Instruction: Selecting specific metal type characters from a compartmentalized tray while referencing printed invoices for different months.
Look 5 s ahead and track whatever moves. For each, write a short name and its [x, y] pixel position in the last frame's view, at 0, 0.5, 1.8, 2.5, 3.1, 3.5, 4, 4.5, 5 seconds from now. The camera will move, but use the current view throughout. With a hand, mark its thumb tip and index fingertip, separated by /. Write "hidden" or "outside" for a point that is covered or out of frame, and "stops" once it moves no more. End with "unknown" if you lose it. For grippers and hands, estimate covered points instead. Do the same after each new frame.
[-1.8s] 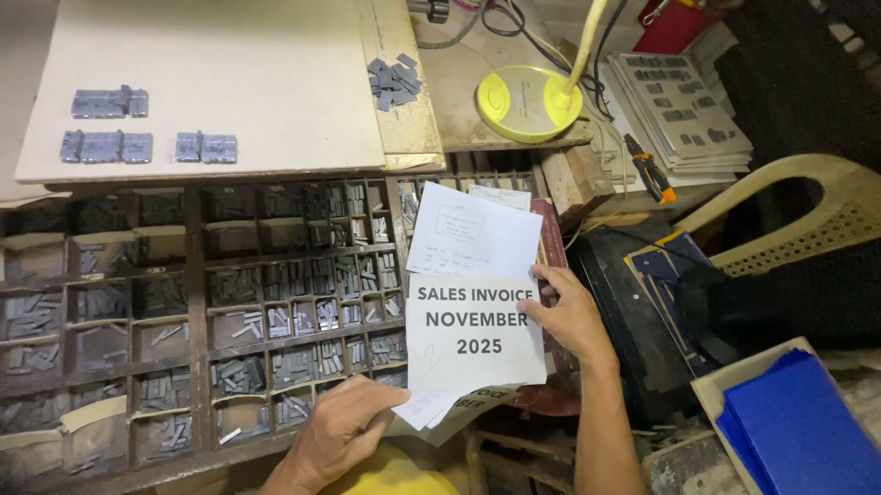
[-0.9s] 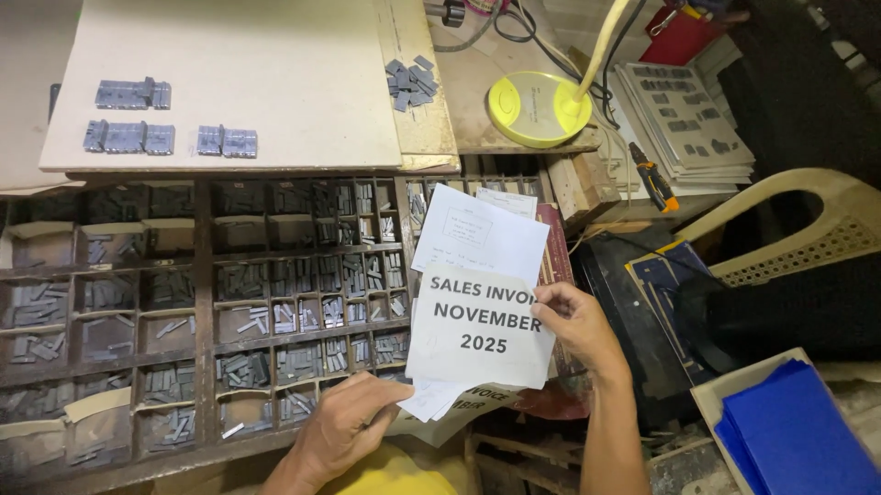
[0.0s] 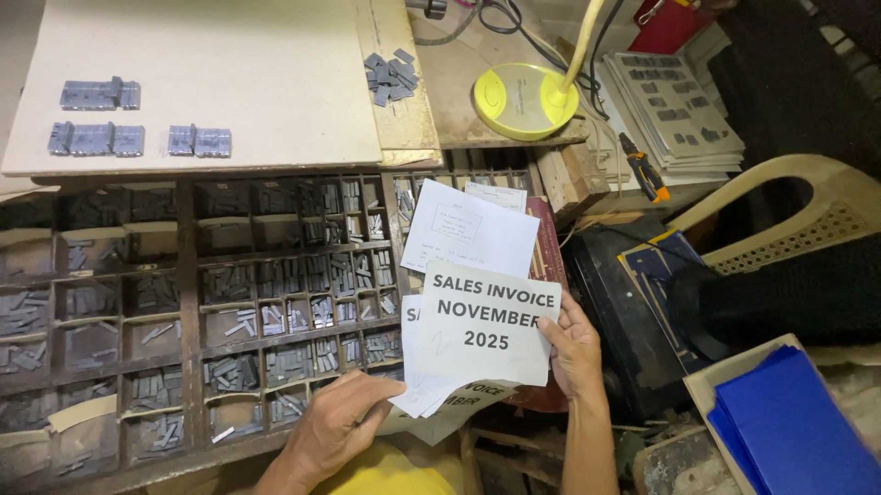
November 2025 sales invoice sheet: [486, 327] [511, 366] hidden hidden hidden hidden hidden hidden hidden
September 2025 sales invoice sheet: [461, 408] [451, 415] [446, 376] [442, 360] [501, 334] [476, 298] [460, 295] stops
December 2025 sales invoice sheet: [412, 334] [447, 335] [468, 307] [523, 313] hidden hidden hidden hidden hidden
left hand: [388, 402]/[402, 386] [387, 404]/[404, 390] [394, 353]/[392, 362] [407, 352]/[414, 337] [449, 315]/[431, 279] [423, 290]/[400, 239] [353, 381]/[359, 349] [247, 420]/[251, 402] [249, 422]/[252, 403]
right hand: [542, 320]/[555, 288] [579, 349]/[575, 342] [521, 332]/[524, 305] [511, 353]/[521, 335] [490, 347]/[509, 309] [515, 302]/[522, 285] [552, 314]/[574, 293] [529, 391]/[539, 359] [530, 369]/[535, 345]

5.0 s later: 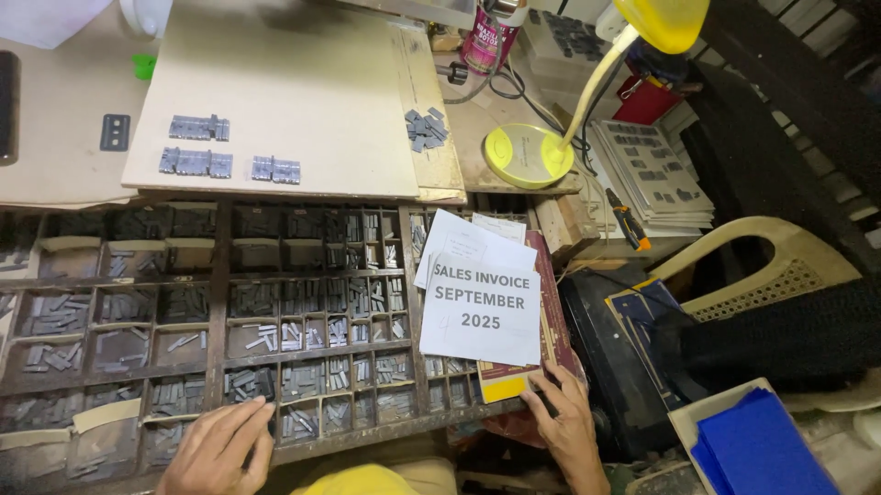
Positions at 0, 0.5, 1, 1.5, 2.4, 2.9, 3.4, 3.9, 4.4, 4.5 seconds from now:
September 2025 sales invoice sheet: [482, 311] [482, 311] [482, 311] [482, 311] [482, 311] [487, 304] [539, 327] [589, 304] [630, 275] [637, 265]
left hand: [266, 430]/[271, 410] [261, 427]/[270, 409] [261, 430]/[270, 411] [279, 428]/[268, 426] [331, 401]/[324, 380] [451, 290]/[433, 263] [477, 334]/[488, 326] [447, 298]/[443, 251] [456, 285]/[462, 272] [451, 285]/[454, 279]
right hand: [526, 396]/[531, 374] [522, 387]/[533, 372] [464, 362]/[469, 355] [441, 379]/[440, 374] [472, 358]/[470, 358] [512, 327]/[534, 312] [557, 332]/[586, 309] [613, 347]/[618, 335] [647, 330]/[664, 316] [655, 312]/[670, 303]

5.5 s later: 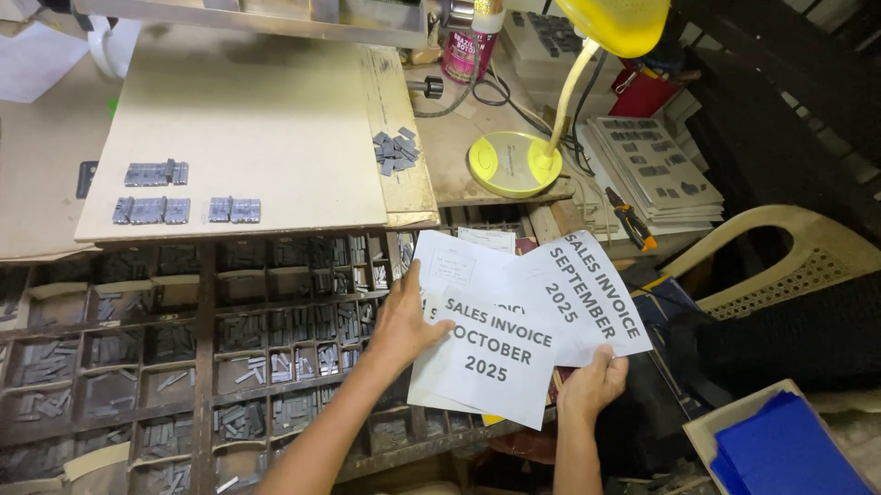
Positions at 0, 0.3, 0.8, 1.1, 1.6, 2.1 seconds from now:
September 2025 sales invoice sheet: [575, 297] [578, 299] [595, 297] hidden hidden hidden
October 2025 sales invoice sheet: [489, 357] [489, 363] [492, 370] [477, 348] [512, 318] [492, 310]
left hand: [454, 332]/[414, 258] [442, 341]/[411, 276] [442, 322]/[455, 303] [426, 306]/[422, 301] [453, 299]/[441, 276] [439, 290]/[442, 274]
right hand: [606, 346]/[607, 333] [605, 348]/[605, 336] [612, 350]/[620, 336] [554, 372]/[559, 341] [560, 339]/[556, 327] [532, 312]/[537, 303]

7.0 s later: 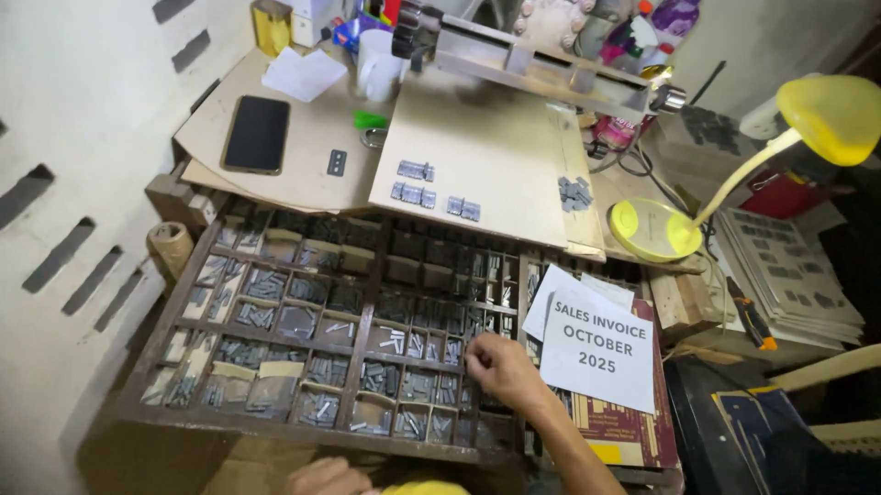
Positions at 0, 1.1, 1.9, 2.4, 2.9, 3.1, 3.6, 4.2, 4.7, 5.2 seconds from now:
small bunch of metal type pieces: hidden [452, 412] outside hidden hidden hidden hidden hidden [251, 440] [246, 446]
right hand: [470, 361]/[471, 366] [466, 414]/[454, 411] [345, 400]/[339, 397] [266, 398]/[267, 402] [274, 389]/[276, 386] [270, 397]/[262, 401] [276, 382]/[265, 393] [280, 398]/[269, 399] [281, 417]/[274, 415] [263, 435]/[262, 441]

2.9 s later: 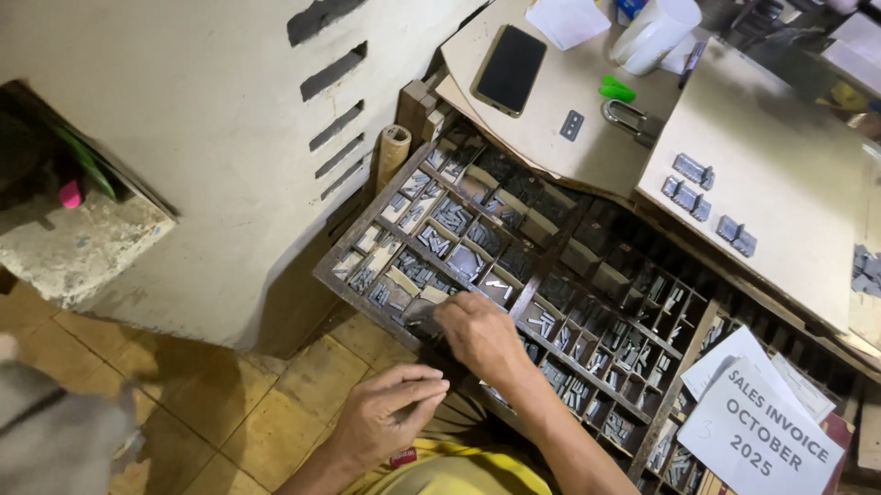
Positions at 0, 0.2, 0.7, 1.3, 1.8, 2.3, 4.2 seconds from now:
left hand: [442, 399]/[449, 383] [454, 416]/[462, 399] [455, 414]/[462, 399] [423, 376]/[423, 357] stops
right hand: [437, 316]/[437, 315] [427, 320]/[419, 321] [440, 311]/[425, 316] [458, 334]/[449, 330] [462, 353]/[454, 347] [441, 360]/[435, 365] outside/[777, 486]

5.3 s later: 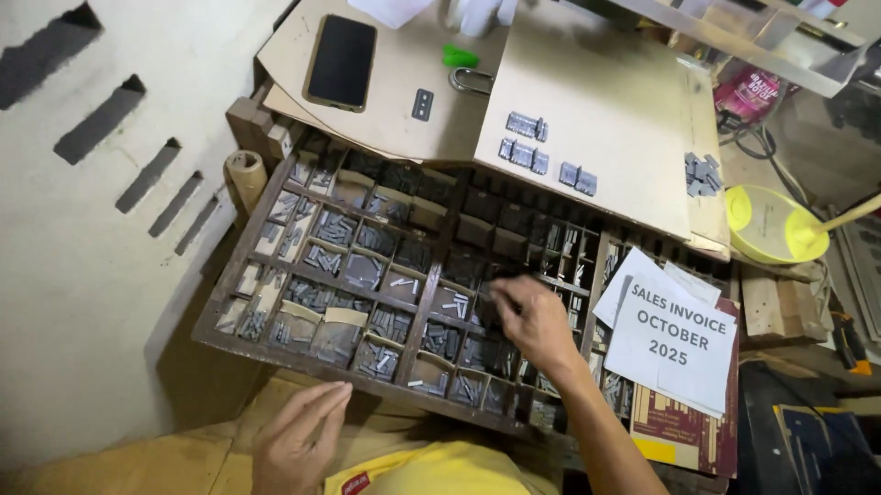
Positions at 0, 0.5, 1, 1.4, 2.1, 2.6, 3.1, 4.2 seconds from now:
small dark metal plate with holes: [423, 104] [423, 104] [423, 104] [423, 104] [417, 158] [547, 262] [703, 385] hidden
left hand: [348, 411]/[347, 389] [362, 436]/[378, 395] [366, 395]/[378, 369] [344, 321]/[347, 307] unknown
right hand: [496, 299]/[491, 286] [444, 351]/[465, 348] [332, 471]/[330, 451] [192, 358]/[202, 331] [420, 202]/[414, 172] [702, 384]/[719, 361] [536, 371]/[534, 357] [400, 222]/[399, 216]

